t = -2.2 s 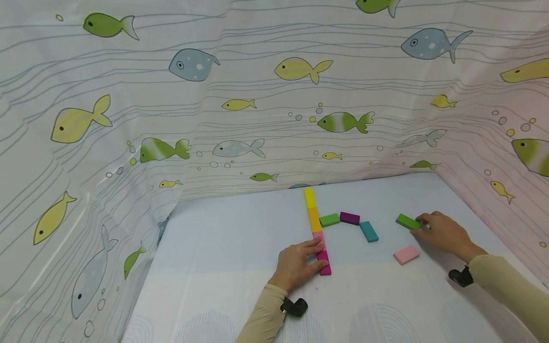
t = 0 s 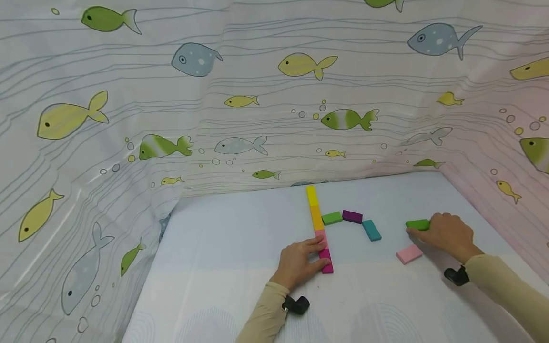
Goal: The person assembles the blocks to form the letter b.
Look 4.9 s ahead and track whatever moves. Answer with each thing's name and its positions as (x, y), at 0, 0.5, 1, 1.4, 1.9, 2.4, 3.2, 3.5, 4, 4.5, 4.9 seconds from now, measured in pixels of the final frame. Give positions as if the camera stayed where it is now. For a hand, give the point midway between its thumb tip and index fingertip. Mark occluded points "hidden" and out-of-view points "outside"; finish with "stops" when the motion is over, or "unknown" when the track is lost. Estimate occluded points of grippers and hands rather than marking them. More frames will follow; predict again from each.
green rectangular block: (418, 225) (412, 222) (397, 225) (389, 230) (375, 239) (364, 249) (351, 257) (349, 257) (346, 258) stops
right hand: (421, 234) (413, 232) (396, 233) (388, 236) (374, 249) (362, 258) (350, 266) (347, 266) (346, 268) stops

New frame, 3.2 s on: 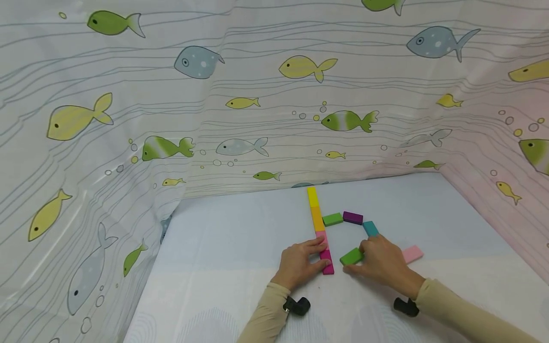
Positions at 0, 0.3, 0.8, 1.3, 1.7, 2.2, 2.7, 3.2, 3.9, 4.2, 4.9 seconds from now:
right hand: (350, 266) (348, 267) (346, 268) (345, 269) (344, 269) (344, 269) (361, 257) (404, 248) (413, 259) (411, 261) (411, 264)

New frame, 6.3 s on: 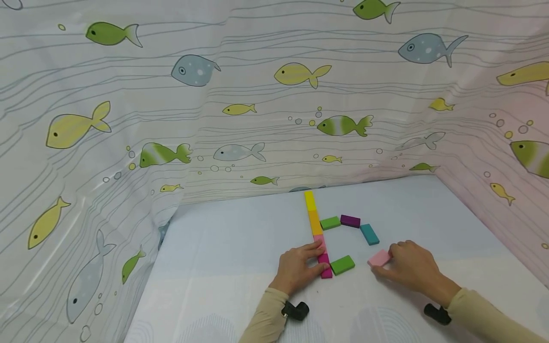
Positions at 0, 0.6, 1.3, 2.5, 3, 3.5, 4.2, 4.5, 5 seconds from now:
light pink rectangular block: (380, 258) (370, 257) (364, 255) (361, 253) (361, 253) (361, 253) (357, 257) stops
right hand: (379, 268) (370, 266) (363, 264) (361, 262) (361, 262) (361, 262) (344, 261) (343, 265) (345, 266)

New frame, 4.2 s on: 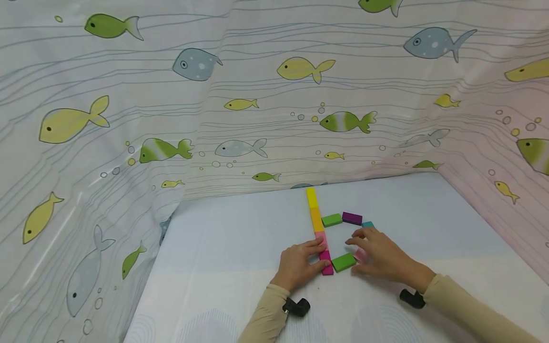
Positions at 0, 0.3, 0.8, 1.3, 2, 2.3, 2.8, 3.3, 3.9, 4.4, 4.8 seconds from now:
right hand: (346, 259) (345, 263) (347, 263) (346, 263) (350, 263) (352, 261) (358, 250) (376, 232) (368, 232) stops

